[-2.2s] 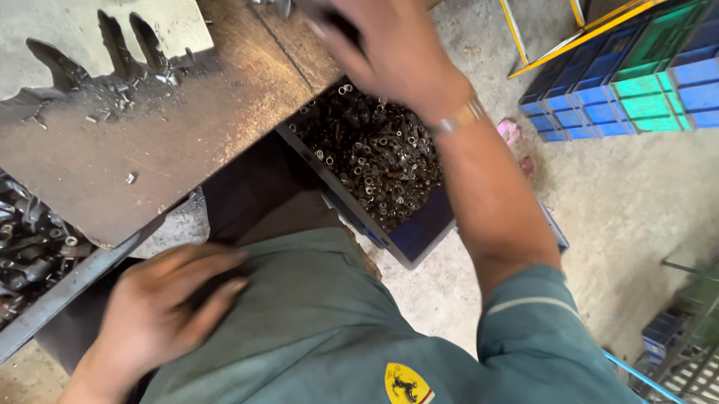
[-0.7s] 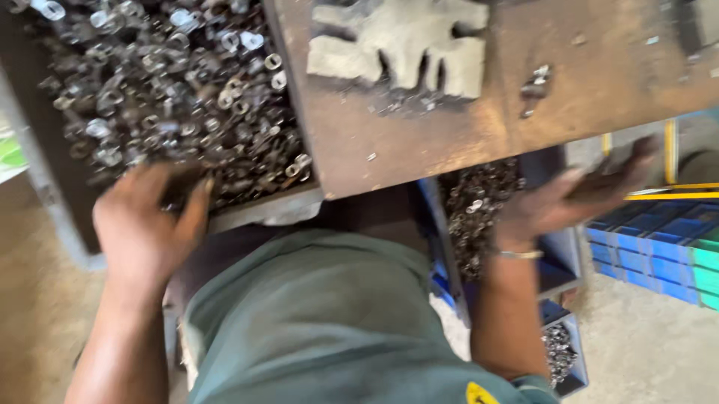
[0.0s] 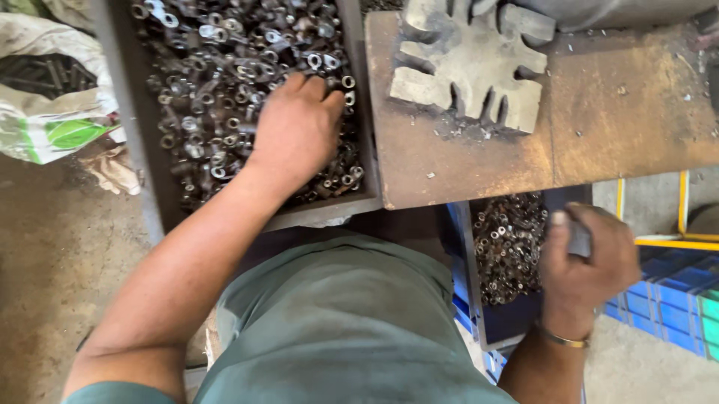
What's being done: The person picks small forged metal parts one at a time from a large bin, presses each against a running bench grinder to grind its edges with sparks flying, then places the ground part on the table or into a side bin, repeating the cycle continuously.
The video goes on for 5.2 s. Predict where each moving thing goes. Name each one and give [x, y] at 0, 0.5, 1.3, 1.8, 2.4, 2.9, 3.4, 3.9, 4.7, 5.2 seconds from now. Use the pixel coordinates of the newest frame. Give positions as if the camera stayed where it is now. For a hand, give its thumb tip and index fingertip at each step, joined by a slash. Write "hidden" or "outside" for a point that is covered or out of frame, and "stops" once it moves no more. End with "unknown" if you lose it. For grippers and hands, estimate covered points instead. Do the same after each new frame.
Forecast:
small forged metal lever: hidden [413, 163] [478, 33] [491, 24] [577, 85] [577, 85] [577, 85] [577, 85] hidden hidden
small forged metal lever: hidden hidden hidden hidden [353, 183] [488, 19] [491, 12] [570, 74] hidden hidden
small forged metal lever: hidden hidden hidden hidden hidden hidden hidden [386, 183] [502, 24] [496, 13]
left hand: [330, 121]/[328, 111] [392, 169]/[399, 151] [208, 167]/[186, 152] [187, 177]/[172, 164] [325, 177]/[326, 161] [255, 140]/[238, 121] [247, 141]/[239, 125] [384, 189]/[384, 156] [201, 176]/[184, 158] [214, 177]/[199, 162]
right hand: [560, 214]/[570, 211] [406, 178]/[430, 146] [473, 44]/[508, 29] [483, 36]/[528, 14] [407, 177]/[433, 137] [474, 40]/[509, 30] [467, 32]/[510, 17] [409, 196]/[434, 161] [474, 39]/[510, 34] [478, 32]/[525, 19]

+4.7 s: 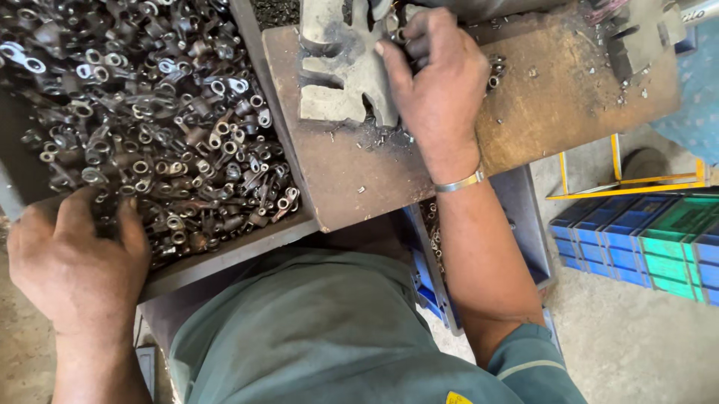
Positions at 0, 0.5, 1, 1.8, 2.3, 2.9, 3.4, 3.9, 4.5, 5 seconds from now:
small forged metal lever: [400, 27] [394, 16] [459, 46] [500, 48] stops
small forged metal lever: hidden hidden [167, 230] [390, 23] [398, 12] [429, 99] hidden hidden hidden hidden
small forged metal lever: hidden hidden hidden hidden hidden hidden [273, 174] [394, 42] [413, 15] [465, 67]
left hand: [121, 226]/[95, 211] [136, 225]/[114, 212] [180, 236]/[166, 218] [123, 230]/[104, 215] [135, 206]/[118, 192] [102, 149]/[80, 143] [226, 169]/[237, 117] [290, 186]/[274, 152] [282, 223]/[272, 211] [226, 152]/[222, 148]
right hand: [381, 41]/[413, 33] [385, 33]/[425, 16] [415, 92]/[444, 75] [378, 36]/[411, 28] [377, 24]/[409, 11] [419, 90]/[443, 88] [295, 210]/[292, 178] [378, 55]/[411, 30] [383, 28]/[418, 9] [443, 96]/[469, 91]

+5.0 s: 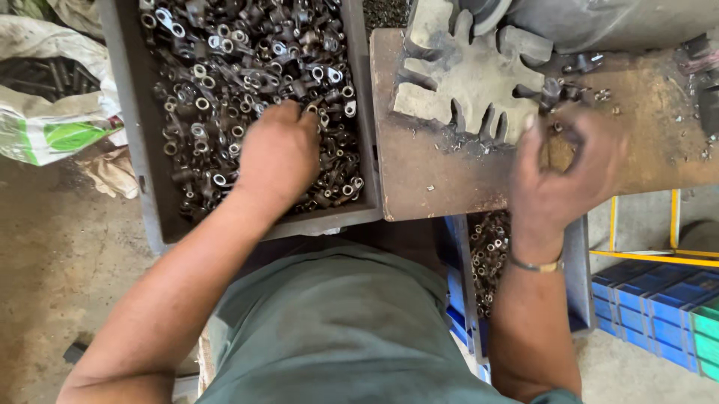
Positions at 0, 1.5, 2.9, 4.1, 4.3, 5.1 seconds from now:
small forged metal lever: hidden hidden hidden [493, 74] [492, 48] [494, 43]
left hand: [305, 136]/[303, 131] [179, 104]/[186, 84] [215, 146]/[203, 135] [293, 175]/[289, 153] [267, 190]/[266, 167] [262, 171]/[262, 150]
right hand: [527, 116]/[556, 115] [470, 46]/[514, 38] [479, 51]/[518, 44] [472, 83]/[511, 61] [477, 63]/[515, 51] [478, 58]/[514, 54]

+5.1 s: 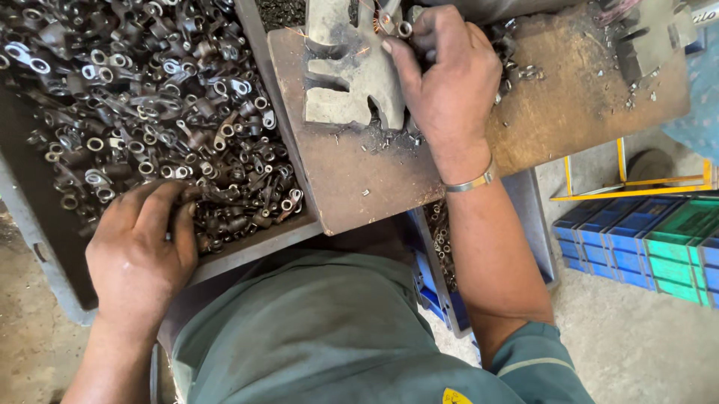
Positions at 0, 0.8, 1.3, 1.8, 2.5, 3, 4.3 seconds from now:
small forged metal lever: hidden [320, 229] [402, 41] [406, 17] hidden hidden hidden
small forged metal lever: hidden hidden hidden hidden [340, 201] [400, 25] hidden
left hand: [183, 203]/[176, 181] [313, 219]/[309, 213] [217, 203]/[186, 193] [199, 219]/[170, 211] [315, 210]/[313, 186] [170, 206]/[147, 189] [240, 209]/[234, 187]
right hand: [390, 43]/[423, 35] [372, 185]/[394, 157] [389, 53]/[420, 37] [387, 30]/[427, 14] [342, 207]/[359, 184] [390, 38]/[424, 21] [273, 236]/[268, 191]

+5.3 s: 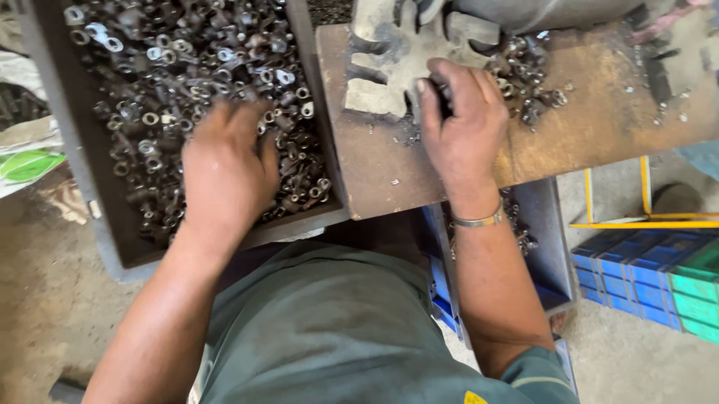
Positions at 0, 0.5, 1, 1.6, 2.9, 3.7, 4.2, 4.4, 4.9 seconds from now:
small forged metal lever: hidden [286, 114] [410, 102] [446, 33] [434, 37] hidden hidden hidden hidden
small forged metal lever: hidden hidden hidden hidden [232, 198] [439, 35] [438, 30] [485, 34] hidden
small forged metal lever: hidden hidden hidden hidden hidden hidden hidden [232, 189] [368, 120]
left hand: [268, 136]/[261, 106] [306, 127]/[290, 105] [316, 152]/[302, 141] [249, 197]/[225, 181] [248, 196]/[236, 182] [267, 178]/[237, 168] [276, 191]/[258, 170] [263, 179]/[254, 163] [328, 158]/[326, 129]
right hand: [424, 83]/[436, 68] [387, 115]/[403, 93] [387, 104]/[412, 81] [435, 49]/[464, 38] [438, 50]/[468, 25] [428, 52]/[457, 34] [419, 34]/[450, 18] [465, 48]/[503, 32] [383, 126]/[404, 111]

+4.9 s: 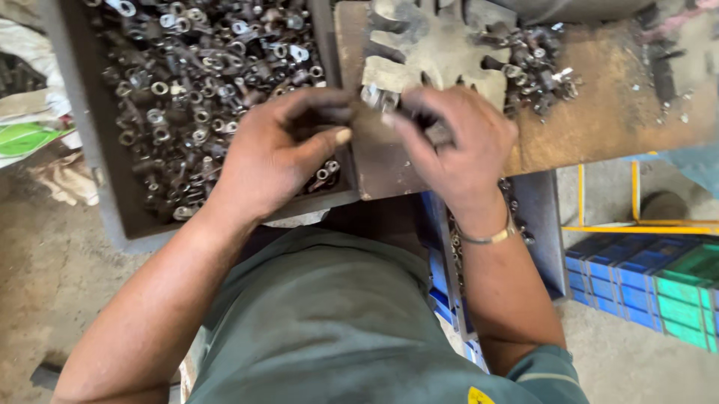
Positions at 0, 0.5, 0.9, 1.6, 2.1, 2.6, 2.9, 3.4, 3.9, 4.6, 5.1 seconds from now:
small forged metal lever: [383, 101] [453, 10] [458, 11] hidden hidden hidden hidden hidden hidden hidden hidden
small forged metal lever: hidden hidden hidden [335, 155] [455, 23] [458, 20] [462, 12] [460, 49] hidden hidden hidden
small forged metal lever: hidden hidden hidden hidden hidden hidden hidden hidden [318, 117] [453, 12] [458, 3]
left hand: [341, 136]/[341, 107] [286, 140]/[273, 126] [267, 140]/[262, 122] [310, 166]/[305, 146] [307, 155]/[309, 142] [322, 179]/[321, 168] [322, 178]/[320, 165] [221, 80]/[224, 44] [316, 119]/[312, 106] [340, 174]/[341, 150] [346, 182]/[343, 164]
right hand: [397, 108]/[420, 92] [443, 27]/[477, 19] [439, 20]/[476, 6] [359, 167]/[372, 129] [440, 38]/[472, 26] [446, 41]/[476, 31] [453, 33]/[484, 28] [448, 45]/[469, 38] [400, 142]/[431, 110] [441, 29]/[471, 22] [438, 21]/[471, 6]

